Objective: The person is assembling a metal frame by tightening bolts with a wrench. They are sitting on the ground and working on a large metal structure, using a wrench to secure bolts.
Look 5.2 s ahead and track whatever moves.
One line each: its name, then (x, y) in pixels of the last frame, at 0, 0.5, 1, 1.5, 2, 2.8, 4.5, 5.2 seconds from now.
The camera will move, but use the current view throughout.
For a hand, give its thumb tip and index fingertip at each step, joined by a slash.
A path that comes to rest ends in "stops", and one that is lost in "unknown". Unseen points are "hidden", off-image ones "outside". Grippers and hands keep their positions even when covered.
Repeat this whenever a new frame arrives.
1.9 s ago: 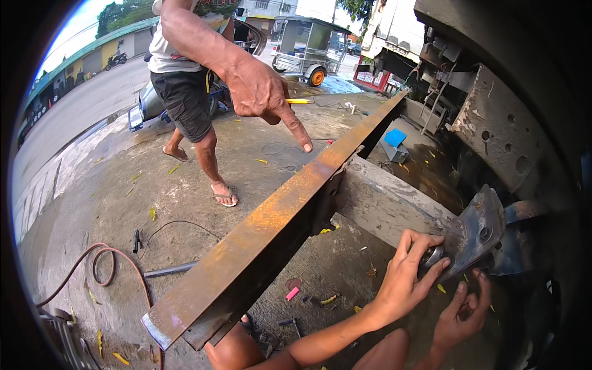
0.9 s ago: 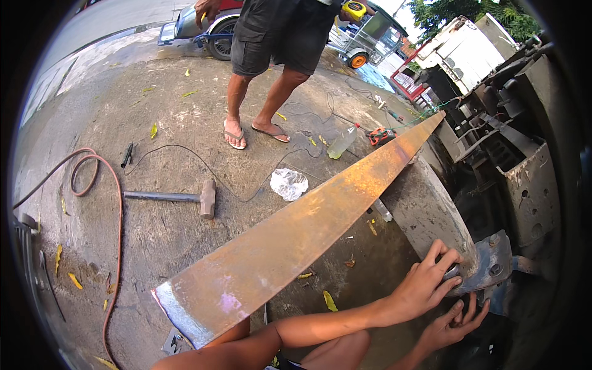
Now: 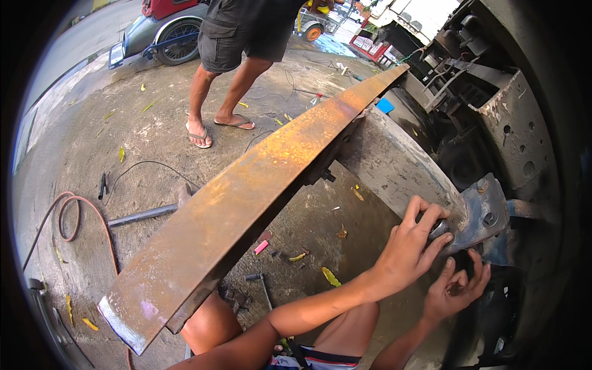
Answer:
chrome ratchet wrench: (437, 228) (435, 230) (429, 230) (428, 228) (427, 229) (424, 228) (428, 232) (434, 231)
left hand: (447, 237)/(445, 213) (446, 239)/(444, 213) (440, 237)/(441, 213) (440, 236)/(439, 213) (441, 237)/(438, 214) (437, 235)/(433, 213) (439, 240)/(440, 215) (445, 240)/(444, 214)
right hand: (457, 263)/(488, 261) (455, 272)/(485, 271) (452, 268)/(482, 261) (443, 264)/(470, 251) (442, 265)/(469, 251) (441, 256)/(455, 250) (447, 256)/(458, 252) (453, 253)/(462, 249)

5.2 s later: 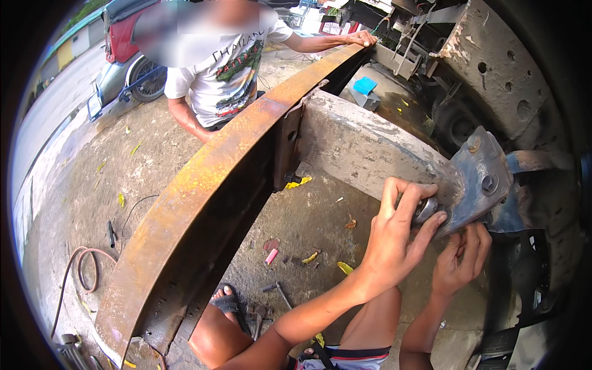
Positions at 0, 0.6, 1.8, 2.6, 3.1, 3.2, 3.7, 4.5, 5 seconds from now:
chrome ratchet wrench: (425, 210) (422, 212) (249, 295) (264, 299) (287, 269) (292, 269) (305, 270) (357, 266) (335, 279)
steel breaker bar with deep socket: hidden hidden (286, 297) (283, 289) (290, 304) (298, 299) (366, 292) (480, 284) (475, 271)
left hand: (440, 218)/(432, 189) (434, 221)/(430, 189) (242, 283)/(239, 286) (259, 268)/(265, 272) (286, 253)/(293, 236) (292, 255)/(298, 234) (308, 254)/(313, 236) (353, 255)/(365, 226) (335, 263)/(346, 234)
right hand: (457, 227)/(467, 221) (407, 299)/(417, 294) (278, 318)/(284, 311) (281, 304)/(285, 297) (291, 290)/(291, 289) (302, 285)/(304, 284) (373, 279)/(369, 276) (482, 265)/(456, 263) (481, 242)/(448, 242)

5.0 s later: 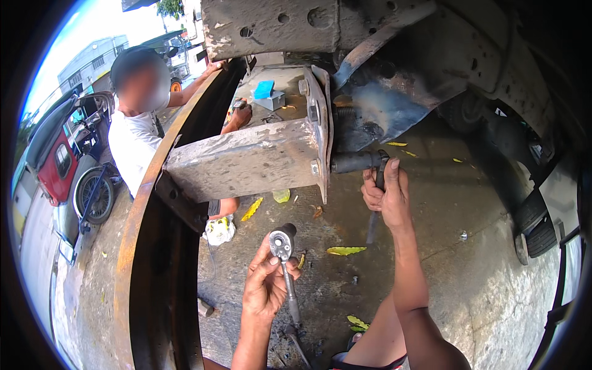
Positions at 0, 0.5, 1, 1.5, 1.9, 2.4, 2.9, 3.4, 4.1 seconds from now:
chrome ratchet wrench: (288, 273) (293, 264) (294, 267) (289, 259) (289, 225) (288, 188) (290, 182) (293, 173) (291, 169)
steel breaker bar with deep socket: (377, 194) (373, 193) (372, 195) (371, 198) (371, 196) (368, 195) (376, 212) (375, 174) (424, 211)
left hand: (275, 260)/(274, 232) (287, 255)/(279, 225) (285, 254)/(277, 230) (292, 246)/(276, 229) (285, 214)/(280, 195) (271, 178)/(286, 169) (294, 184)/(282, 158) (295, 178)/(286, 147) (296, 174)/(290, 145)
right hand: (396, 157)/(368, 179) (398, 157)/(369, 177) (399, 152)/(375, 187) (399, 153)/(376, 190) (395, 155)/(368, 182) (392, 155)/(367, 187) (385, 160)/(373, 187) (370, 166)/(368, 162) (375, 156)/(395, 187)

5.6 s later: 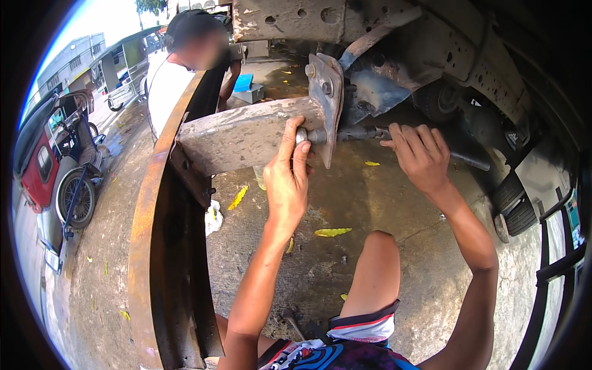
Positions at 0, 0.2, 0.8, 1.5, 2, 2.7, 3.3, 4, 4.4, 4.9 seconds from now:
chrome ratchet wrench: (302, 139) (305, 138) (298, 139) (301, 138) (301, 138) (302, 138) (304, 138) (309, 138) (303, 137) (281, 166)
steel breaker bar with deep socket: (433, 148) (439, 140) (391, 142) (390, 189) (430, 144) (396, 140) (362, 161) (379, 175) (390, 186) (332, 262)
left hand: (306, 142)/(300, 119) (307, 143)/(301, 119) (302, 140)/(297, 120) (303, 143)/(298, 119) (303, 141)/(297, 120) (305, 141)/(300, 120) (305, 142)/(299, 121) (309, 143)/(303, 120) (307, 140)/(300, 119) (296, 167)/(294, 150)
right hand: (389, 140)/(397, 127) (389, 143)/(398, 129) (377, 138)/(382, 141) (380, 127)/(377, 157) (389, 145)/(407, 136) (372, 144)/(380, 128) (372, 135)/(361, 148) (384, 135)/(371, 154) (395, 126)/(387, 149) (322, 236)/(326, 241)

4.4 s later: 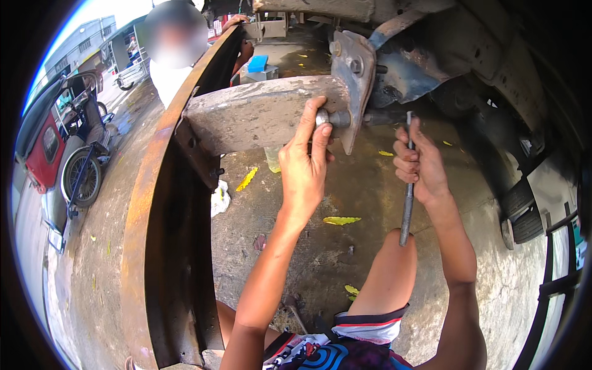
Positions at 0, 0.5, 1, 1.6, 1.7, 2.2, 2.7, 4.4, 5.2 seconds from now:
chrome ratchet wrench: (322, 120) (300, 149) (237, 287) (256, 282) (263, 279) (223, 271) hidden (258, 271) (254, 262)
steel breaker bar with deep socket: (409, 180) (338, 253) (304, 255) (266, 256) stops
left hand: (326, 123)/(320, 100) (312, 152)/(310, 133) (240, 265)/(245, 260) (254, 269)/(260, 269) (266, 264)/(272, 263) (241, 238)/(246, 239) (224, 253)/(231, 253) (258, 272)/(251, 270) (259, 264)/(257, 263)
right hand: (419, 118)/(409, 141) (330, 225)/(333, 230) (251, 256)/(250, 246) (291, 264)/(282, 274) (293, 263)/(286, 272) (300, 226)/(300, 235) (274, 234)/(272, 224) (285, 243)/(285, 239) (283, 241)/(280, 239)

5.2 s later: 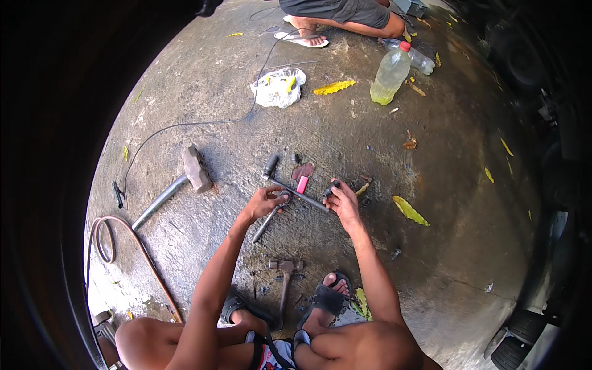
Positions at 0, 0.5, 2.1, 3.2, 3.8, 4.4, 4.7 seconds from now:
chrome ratchet wrench: (270, 217) (263, 202) (352, 72) (352, 72) (352, 72) hidden hidden
steel breaker bar with deep socket: (298, 194) (298, 194) (297, 195) (321, 206) (309, 196) (321, 200) (322, 200)
short black socket: (331, 189) (300, 188) (329, 86) hidden hidden hidden hidden
left hand: (286, 198)/(284, 192) (266, 189)/(276, 184) (287, 159)/(280, 149) (328, 180)/(327, 197) (311, 167)/(309, 169) (298, 156)/(296, 152) (269, 155)/(269, 152)
right hand: (334, 188)/(331, 182) (300, 188)/(302, 178) (321, 206)/(327, 201) (325, 210)/(323, 226) (306, 203)/(312, 205) (295, 211)/(299, 193) (300, 216)/(304, 198)

